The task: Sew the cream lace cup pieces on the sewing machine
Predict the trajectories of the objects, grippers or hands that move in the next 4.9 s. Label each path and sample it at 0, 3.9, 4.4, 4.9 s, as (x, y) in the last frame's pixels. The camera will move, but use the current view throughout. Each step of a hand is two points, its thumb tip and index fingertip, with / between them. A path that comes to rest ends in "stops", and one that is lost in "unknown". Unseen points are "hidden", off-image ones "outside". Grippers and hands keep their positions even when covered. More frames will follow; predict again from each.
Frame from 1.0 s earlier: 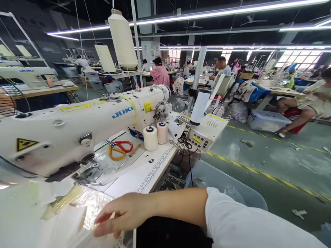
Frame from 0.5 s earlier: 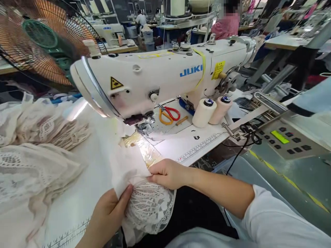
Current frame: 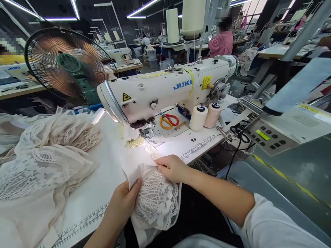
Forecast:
cream lace bra piece: (151, 194) (152, 173) (140, 164) (137, 164)

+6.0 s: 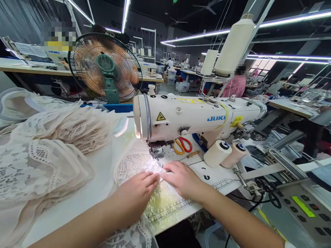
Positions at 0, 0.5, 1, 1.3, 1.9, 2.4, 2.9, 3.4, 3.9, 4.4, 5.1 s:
cream lace bra piece: (133, 183) (128, 198) (127, 196) (123, 198) (121, 189) (121, 185) (127, 185) (136, 185) (138, 183) (141, 186) (143, 183)
left hand: (146, 197)/(160, 184) (144, 190)/(155, 185) (147, 187)/(157, 182) (146, 176)/(154, 174) (143, 162)/(151, 161) (141, 158)/(144, 162) (148, 158)/(140, 160) (143, 160)/(141, 167) (145, 157)/(148, 160) (147, 171)/(150, 167) (148, 168)/(149, 160)
right hand: (172, 179)/(161, 177) (163, 205)/(155, 194) (158, 200)/(152, 185) (154, 192)/(152, 178) (150, 186)/(151, 174) (151, 192)/(150, 179) (143, 206)/(149, 169) (152, 186)/(151, 174) (151, 183)/(151, 170) (152, 182)/(153, 176) (151, 179)/(152, 170)

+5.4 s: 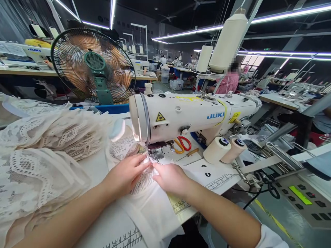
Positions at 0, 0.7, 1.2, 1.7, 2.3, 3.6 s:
cream lace bra piece: (145, 183) (147, 178) (145, 177) (147, 175) (143, 167) (136, 152)
left hand: (140, 167)/(149, 164) (143, 180)/(143, 159) (140, 167)/(139, 155) unknown
right hand: (154, 177)/(154, 171) (160, 180)/(155, 170) (155, 178)/(155, 166) (165, 189)/(163, 183) (178, 201)/(178, 204) (169, 179)/(158, 170)

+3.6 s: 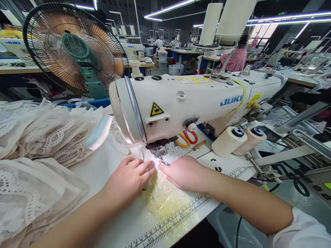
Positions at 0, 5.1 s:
right hand: (175, 178)/(162, 169) (151, 218)/(163, 213)

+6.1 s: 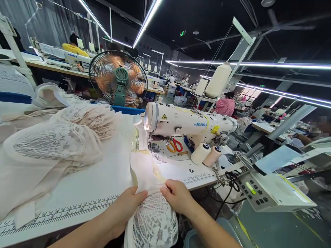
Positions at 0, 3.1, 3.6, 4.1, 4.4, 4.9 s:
cream lace bra piece: (151, 210) (154, 196) (151, 191) (148, 179) (148, 176) (151, 161)
left hand: (156, 192)/(158, 190) (147, 161)/(147, 151) (148, 153)/(146, 147) (145, 152)/(143, 153) (145, 152)/(144, 153) unknown

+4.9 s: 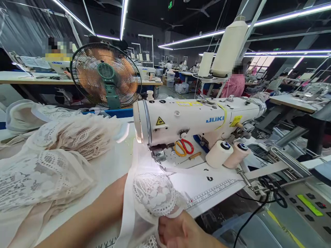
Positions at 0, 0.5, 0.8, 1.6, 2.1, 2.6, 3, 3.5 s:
cream lace bra piece: (151, 198) (173, 198) (182, 183) (185, 191) (177, 194) (149, 212) (152, 206) (154, 201)
right hand: outside/(137, 213) (197, 185)/(171, 180) (213, 177)/(192, 170) (220, 180)/(191, 171) (210, 187)/(183, 176) outside/(134, 226) outside/(130, 219) outside/(133, 219)

